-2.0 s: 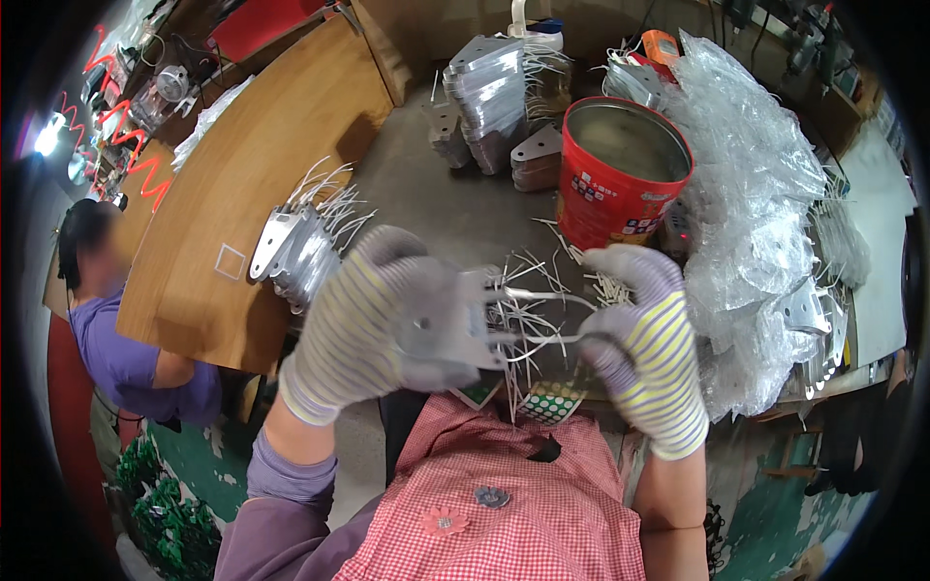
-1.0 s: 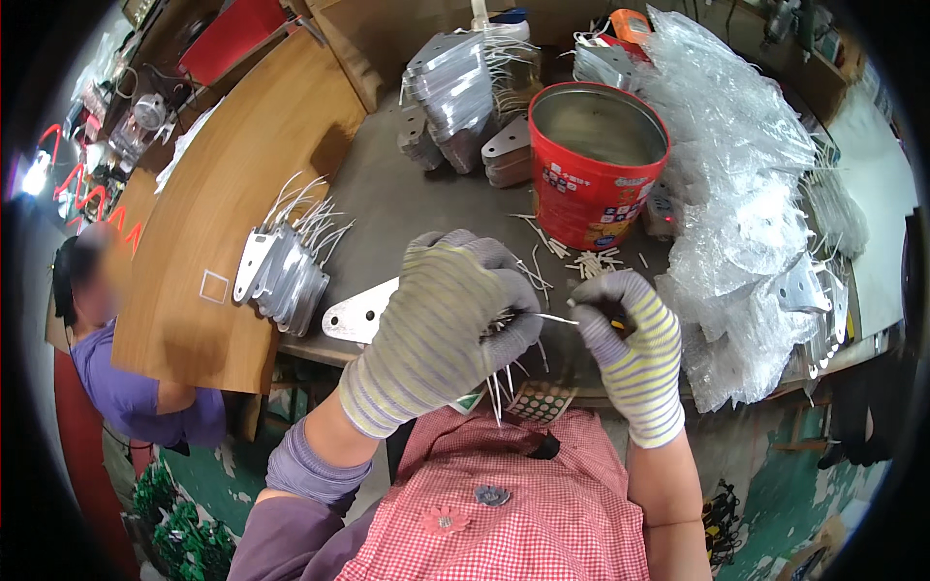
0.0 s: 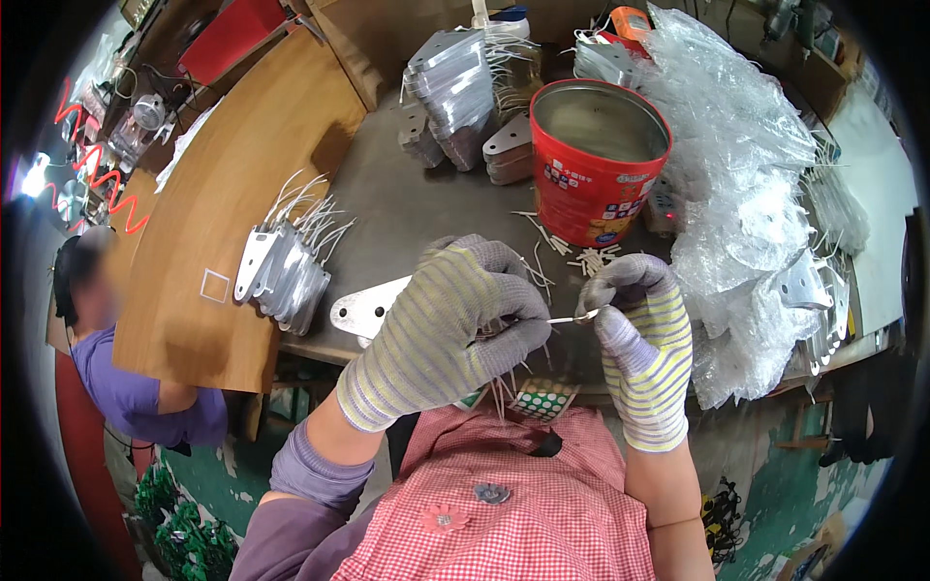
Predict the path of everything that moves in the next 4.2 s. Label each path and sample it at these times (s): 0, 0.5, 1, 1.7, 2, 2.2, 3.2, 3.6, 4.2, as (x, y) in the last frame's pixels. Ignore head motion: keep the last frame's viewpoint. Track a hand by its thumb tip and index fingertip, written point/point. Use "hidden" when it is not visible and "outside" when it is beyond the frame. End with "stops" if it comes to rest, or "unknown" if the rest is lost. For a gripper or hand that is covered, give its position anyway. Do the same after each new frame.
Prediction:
triangular metal plate with white wires: (375, 311) (359, 301) (413, 314) (449, 336) (458, 344) (379, 295) (275, 239) (254, 253) (254, 253)
triangular metal plate with white wires: hidden hidden hidden hidden hidden hidden (413, 315) (413, 315) (391, 306)
left hand: (543, 339)/(531, 323) (505, 352)/(506, 290) (448, 369)/(414, 262) (478, 389)/(429, 279) (484, 396)/(453, 291) (428, 326)/(369, 241) (297, 225)/(274, 198) (519, 329)/(539, 303) (555, 334)/(546, 315)
right hand: (603, 314)/(619, 269) (554, 338)/(556, 313) (520, 356)/(514, 322) (531, 347)/(546, 314) (516, 374)/(497, 341) (595, 319)/(597, 303) (581, 264)/(588, 259) (596, 279)/(599, 269) (597, 303)/(594, 300)

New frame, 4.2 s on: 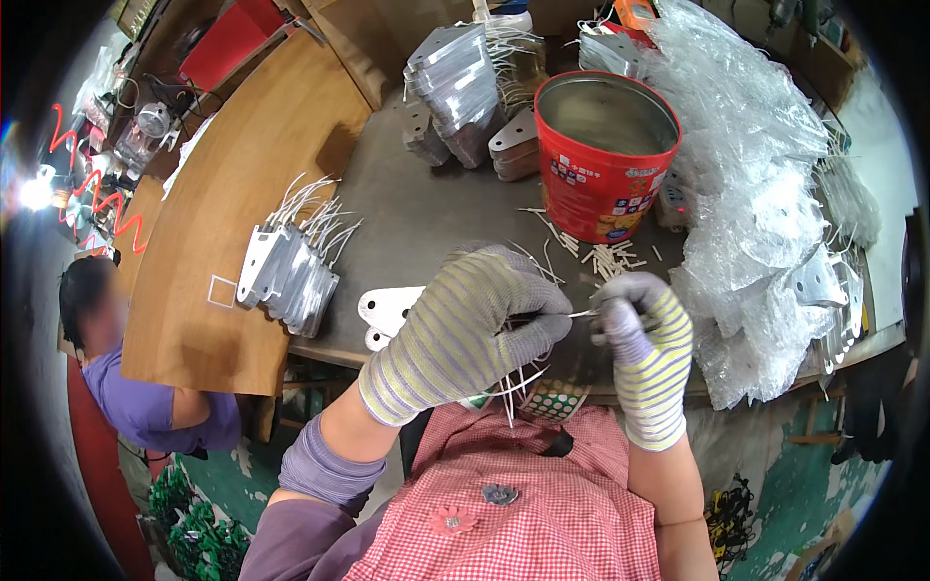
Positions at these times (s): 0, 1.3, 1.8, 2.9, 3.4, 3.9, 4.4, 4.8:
triangular metal plate with white wires: (395, 309) (395, 309) (395, 309) (392, 308) (445, 309) (455, 345) (468, 356) (476, 358)
left hand: (561, 335)/(552, 315) (558, 341)/(549, 317) (558, 339)/(552, 314) (547, 342)/(549, 317) (477, 349)/(475, 270) (465, 397)/(435, 304) (493, 424)/(449, 315) (488, 424)/(464, 319)
right hand: (605, 302)/(602, 298) (615, 312)/(631, 290) (604, 314)/(612, 288) (586, 332)/(582, 313) (555, 342)/(546, 313) (516, 340)/(512, 307) (521, 347)/(530, 305) (535, 351)/(537, 288)

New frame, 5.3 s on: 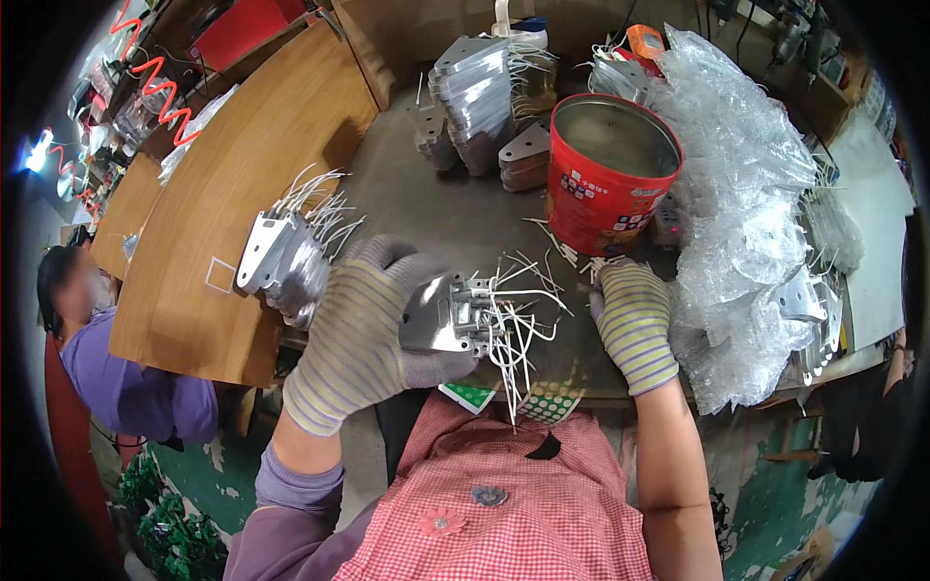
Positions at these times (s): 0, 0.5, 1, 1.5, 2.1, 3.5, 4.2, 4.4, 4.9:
triangular metal plate with white wires: (432, 314) (407, 309) (399, 313) (398, 315) (373, 318) (463, 345) (477, 368) (475, 361) (269, 232)
left hand: (470, 364)/(437, 278) (551, 340)/(554, 322) (549, 331)/(547, 313) (548, 334)/(546, 314) (514, 344)/(507, 320) (508, 384)/(472, 266) (510, 416)/(500, 296) (496, 391)/(483, 285) (288, 230)/(256, 202)
right hand: (593, 292)/(601, 279) (580, 344)/(589, 328) (642, 310)/(653, 300) (605, 333)/(626, 296) (553, 343)/(564, 323) (540, 354)/(564, 342) (543, 383)/(554, 363) (536, 368)/(541, 351) (623, 297)/(630, 286)

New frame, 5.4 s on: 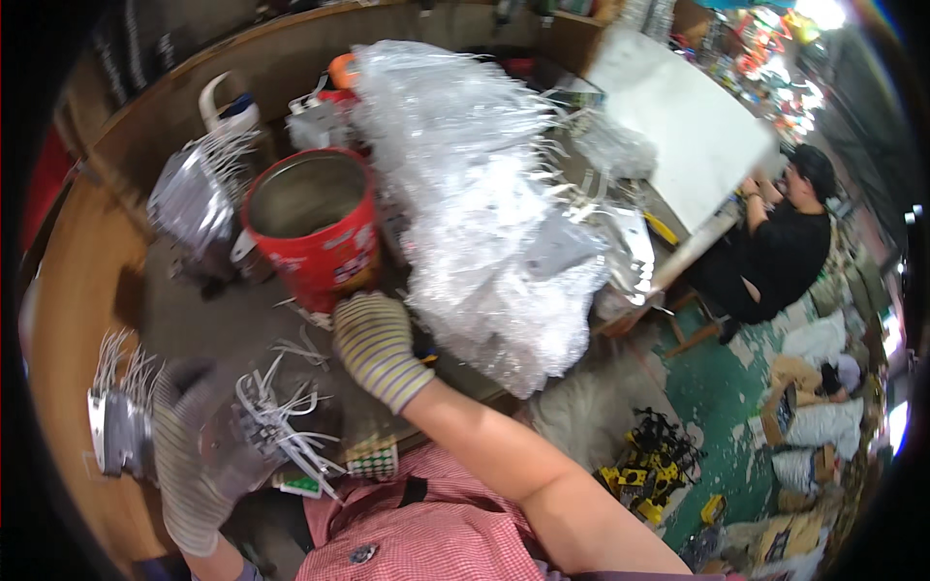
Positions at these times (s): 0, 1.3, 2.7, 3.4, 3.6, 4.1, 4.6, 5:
triangular metal plate with white wires: (237, 436) (260, 400) (249, 409) (250, 418) (248, 417) (263, 422) (278, 449) (310, 460)
left hand: (264, 455)/(219, 378) (286, 401)/(269, 353) (278, 410)/(259, 360) (287, 425)/(263, 367) (280, 424)/(259, 368) (289, 464)/(221, 387) (289, 479)/(227, 424) (291, 480)/(261, 437)
right hand: (343, 320)/(349, 323) (357, 381)/(357, 370) (354, 382)/(350, 368) (358, 391)/(354, 372) (357, 394)/(353, 375) (379, 384)/(375, 364) (304, 439)/(298, 409) (305, 448)/(303, 425)

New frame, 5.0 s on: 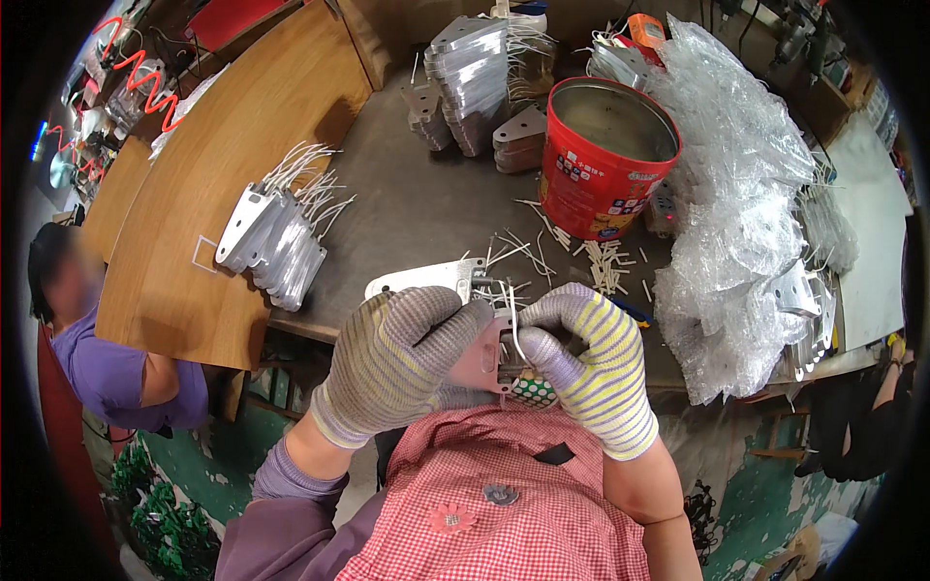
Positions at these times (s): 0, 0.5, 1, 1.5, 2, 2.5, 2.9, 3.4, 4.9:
triangular metal plate with white wires: (474, 356) (434, 308) (408, 293) (408, 291) (408, 289) (404, 290) (436, 304) (446, 323) (372, 300)
left hand: (471, 367)/(478, 312) (488, 363)/(478, 244) (559, 312)/(553, 297) (562, 316)/(552, 301) (557, 315)/(551, 300) (554, 319)/(551, 303) (458, 351)/(448, 252) (483, 374)/(451, 286) (520, 298)/(509, 277)
right hand: (518, 344)/(527, 322) (564, 325)/(572, 313) (616, 315)/(629, 307) (638, 308)/(647, 304) (626, 313)/(644, 283) (614, 317)/(628, 300) (554, 327)/(554, 293) (518, 327)/(524, 292) (583, 289)/(584, 280)

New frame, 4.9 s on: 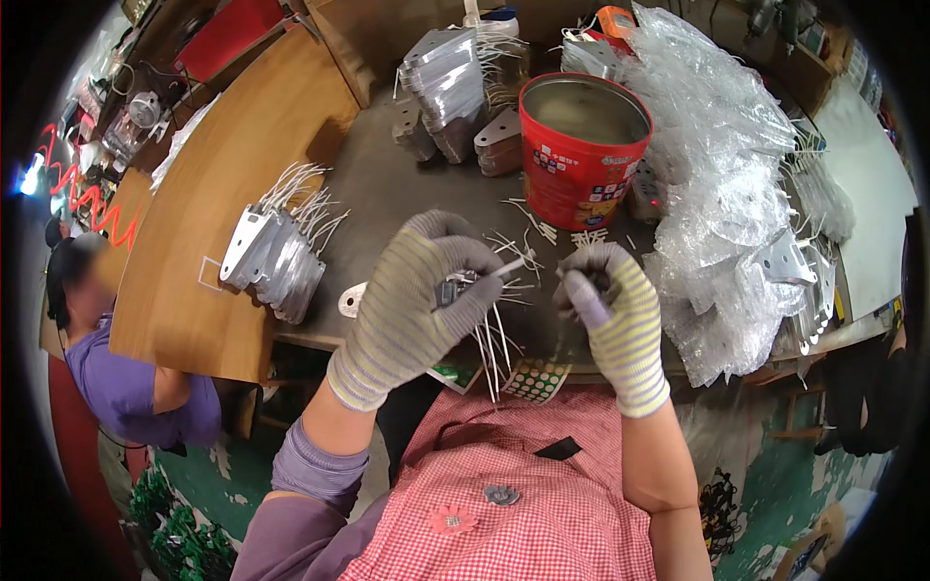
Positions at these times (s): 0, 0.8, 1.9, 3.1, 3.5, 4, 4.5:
triangular metal plate with white wires: (362, 301) (384, 297) (383, 297) (384, 295) (374, 290) (370, 291) (423, 298)
left hand: (501, 289)/(490, 271) (527, 329)/(526, 307) (529, 329)/(526, 306) (511, 346)/(514, 319) (493, 345)/(497, 319) (493, 337)/(493, 319) (459, 349)/(450, 278)
right hand: (567, 278)/(568, 269) (566, 323)/(577, 297) (568, 315)/(573, 297) (548, 331)/(543, 305) (534, 337)/(529, 307) (563, 342)/(562, 271) (560, 338)/(561, 286)

